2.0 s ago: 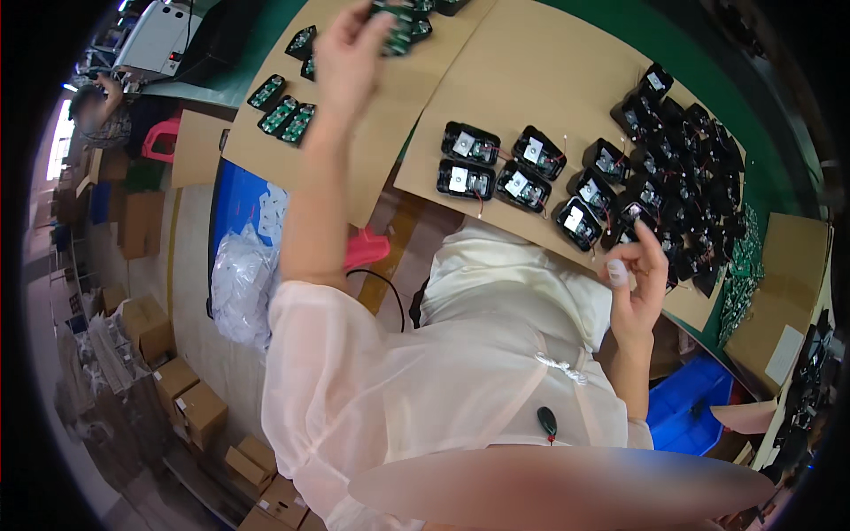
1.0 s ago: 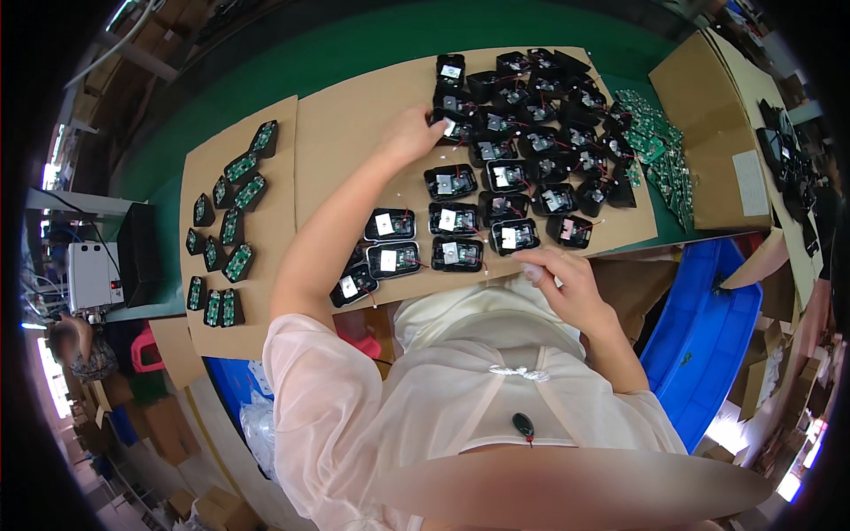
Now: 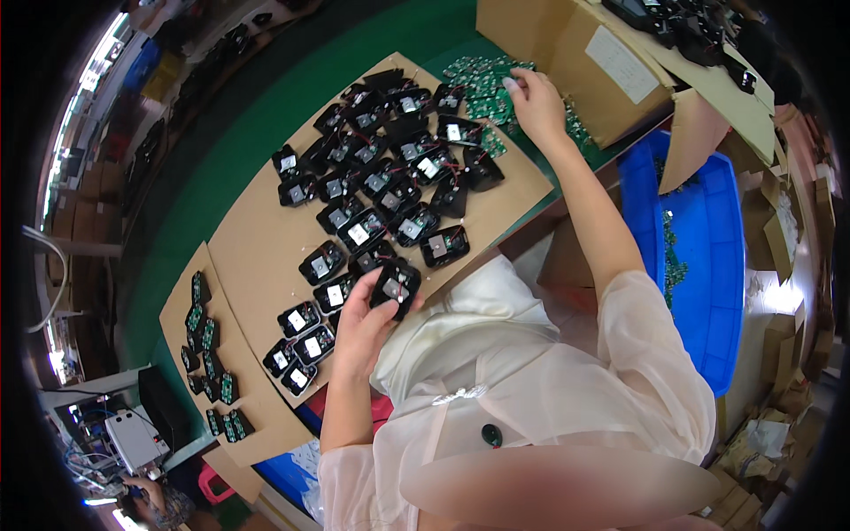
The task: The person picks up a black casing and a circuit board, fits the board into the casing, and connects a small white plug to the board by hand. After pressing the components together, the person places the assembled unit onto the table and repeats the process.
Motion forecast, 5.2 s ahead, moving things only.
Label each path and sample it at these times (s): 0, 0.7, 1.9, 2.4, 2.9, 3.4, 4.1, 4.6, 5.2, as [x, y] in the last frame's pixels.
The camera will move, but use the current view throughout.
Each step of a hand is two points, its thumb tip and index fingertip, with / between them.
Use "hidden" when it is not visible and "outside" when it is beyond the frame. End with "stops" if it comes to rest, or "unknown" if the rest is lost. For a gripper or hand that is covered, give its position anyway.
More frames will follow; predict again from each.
black casing with wired plug: [394, 288] [422, 298] [435, 351] [437, 352] [435, 357] [421, 365] [431, 371] [431, 376] [428, 377]
green circuit board: hidden hidden [470, 300] [454, 334] [445, 340] [441, 354] [450, 358] stops
left hand: [396, 302]/[392, 268] [417, 291]/[424, 275] [431, 333]/[429, 326] [441, 337]/[431, 325] [441, 349]/[436, 330] [434, 354]/[427, 343] [446, 358]/[438, 353] [444, 361]/[440, 356] [439, 361]/[430, 344]
right hand: [504, 81]/[509, 75] [499, 73]/[506, 60] [488, 304]/[485, 297] [476, 336]/[474, 315] [464, 339]/[461, 319] [459, 345]/[453, 339] [462, 354]/[455, 349] stops

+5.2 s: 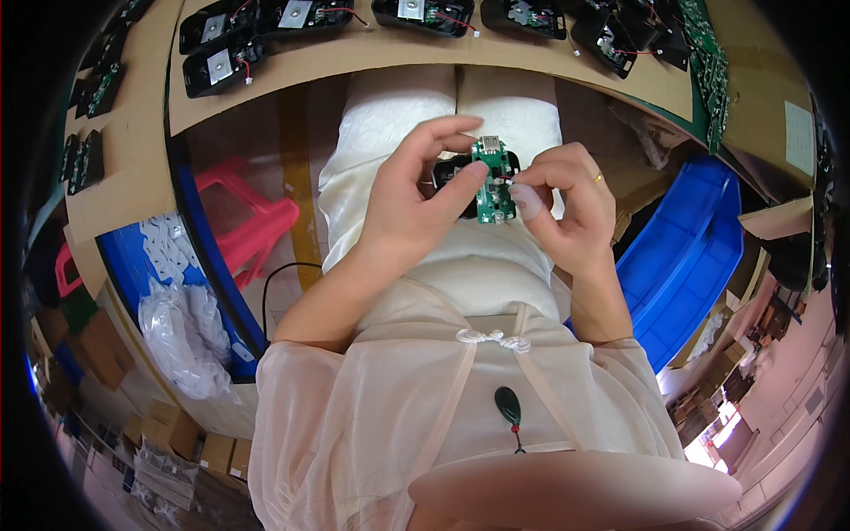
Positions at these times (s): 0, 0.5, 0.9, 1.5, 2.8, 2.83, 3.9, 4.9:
black casing with wired plug: [465, 181] [457, 185] [458, 184] [458, 188] [464, 166] [464, 165] [394, 159] [127, 43]
green circuit board: [493, 179] [486, 182] [485, 183] [486, 183] [451, 211] [453, 209] [395, 159] [121, 42]
left hand: [484, 170]/[484, 137] [481, 176]/[485, 139] [479, 175]/[487, 138] [481, 179]/[485, 141] [468, 175]/[459, 149] [466, 175]/[458, 149] [419, 158]/[404, 111] outside
right hand: [516, 188]/[525, 176] [516, 197]/[518, 181] [517, 200]/[518, 181] [511, 202]/[509, 172] [486, 219]/[476, 201] [486, 219]/[474, 202] [421, 169]/[422, 85] [468, 142]/[458, 111]

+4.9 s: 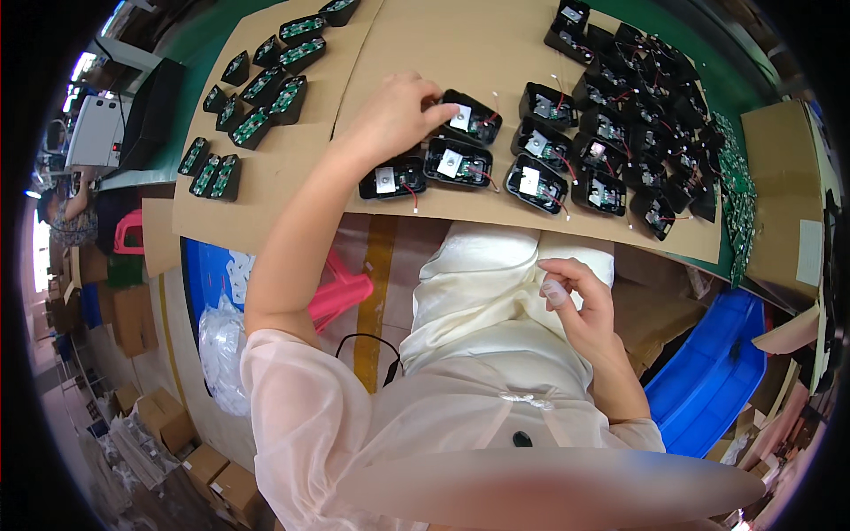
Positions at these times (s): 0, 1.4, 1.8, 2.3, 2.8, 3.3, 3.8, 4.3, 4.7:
black casing with wired plug: [469, 118] [558, 303] [564, 303] [575, 300] [552, 302] [553, 288] [544, 291] [549, 291] [553, 297]
green circuit board: hidden hidden [740, 172] [624, 269] [574, 312] [566, 295] [582, 282] [558, 295] [560, 311]
left hand: [454, 105]/[435, 88] [552, 299]/[557, 282] [558, 296]/[563, 279] [582, 297]/[595, 274] [548, 300]/[552, 279] [545, 292]/[549, 269] [548, 287]/[547, 268] [556, 298]/[555, 261] [553, 300]/[564, 280]
right hand: [546, 286]/[543, 262] [731, 184]/[746, 172] [739, 175]/[750, 161] [644, 290]/[647, 287] [590, 299]/[589, 285] [591, 319]/[610, 305] [605, 302]/[621, 291] [577, 307]/[595, 287] [580, 311]/[585, 303]

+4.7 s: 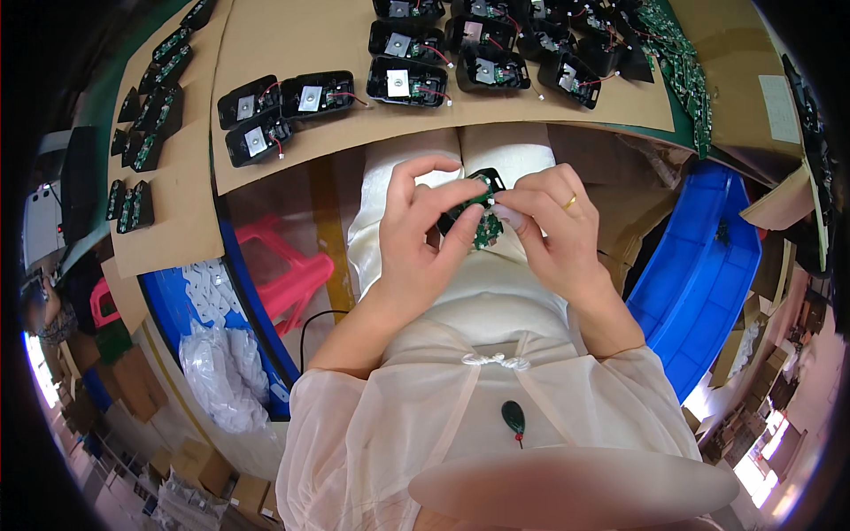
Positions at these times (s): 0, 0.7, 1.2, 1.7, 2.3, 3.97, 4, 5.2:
black casing with wired plug: [470, 202] [473, 216] [465, 208] [463, 207] [473, 209] [470, 203] [470, 202] [197, 165]
green circuit board: [483, 215] [490, 224] [480, 216] [478, 216] [484, 212] [472, 213] [473, 213] [195, 163]
left hand: [472, 206]/[473, 177] [480, 207]/[478, 186] [473, 206]/[470, 180] [473, 206]/[470, 180] [478, 209]/[473, 180] [469, 220]/[456, 181] [470, 220]/[457, 181] [188, 155]/[180, 148]
right hand: [512, 210]/[511, 198] [507, 220]/[511, 205] [515, 232]/[506, 210] [514, 239]/[501, 214] [493, 213]/[495, 169] [495, 231]/[489, 214] [494, 230]/[488, 214] [462, 194]/[459, 140]

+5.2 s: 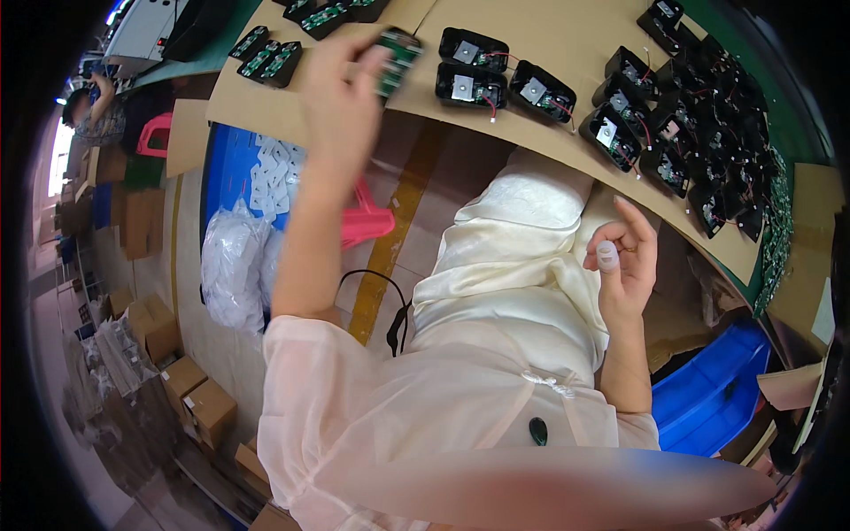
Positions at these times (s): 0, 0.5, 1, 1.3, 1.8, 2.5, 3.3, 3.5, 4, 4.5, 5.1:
black casing with wired plug: [389, 64] [323, 50] stops
green circuit board: [392, 61] [321, 44] stops
black casing with wired plug: [473, 50] [473, 50] [548, 91] [587, 228] [557, 245] [595, 270] [579, 244] [578, 244] [593, 253] [580, 262] [581, 274]
green circuit board: hidden hidden hidden hidden [750, 306] [696, 239] [638, 265] [619, 261] [609, 253] [597, 266] [601, 278]
left hand: [382, 49]/[374, 37] [451, 26]/[431, 13] [541, 91]/[522, 69] [577, 240]/[595, 208] [562, 240]/[570, 228] [607, 263]/[616, 257] [578, 235]/[575, 223] [585, 238]/[580, 224] [594, 256]/[591, 231] [591, 263]/[597, 228] [597, 269]/[601, 259]
right hand: [598, 244]/[617, 201] [609, 247]/[610, 223] [621, 246]/[659, 209] [579, 274]/[588, 256] [752, 301]/[756, 310] [702, 266]/[713, 256] [656, 289]/[661, 275] [637, 290]/[649, 280] [625, 277]/[638, 271] [615, 276]/[626, 264] [611, 291]/[623, 274]

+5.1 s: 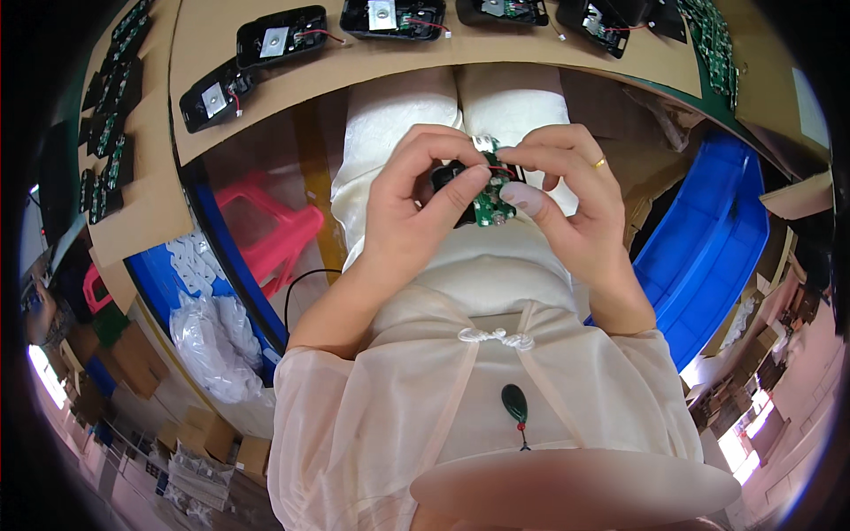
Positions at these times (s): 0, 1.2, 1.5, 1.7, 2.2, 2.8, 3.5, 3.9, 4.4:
black casing with wired plug: [467, 187] [462, 181] [462, 186] [453, 172] [462, 180] [459, 170] [465, 175] [450, 170] [453, 156]
green circuit board: [490, 182] [490, 174] [486, 177] [475, 161] [485, 171] [455, 217] [453, 221] [476, 167] [451, 154]
left hand: [480, 173]/[477, 159] [475, 175]/[475, 146] [476, 177]/[474, 154] [463, 164]/[458, 139] [474, 172]/[474, 144] [457, 177]/[448, 141] [463, 178]/[444, 163] [463, 181]/[437, 157] [460, 177]/[422, 146]
right hand: [513, 189]/[513, 163] [533, 198]/[518, 169] [526, 200]/[510, 168] [515, 179]/[515, 132] [495, 169]/[498, 146] [499, 217]/[499, 191] [493, 230]/[471, 213] [503, 187]/[490, 162] [487, 179]/[461, 158]

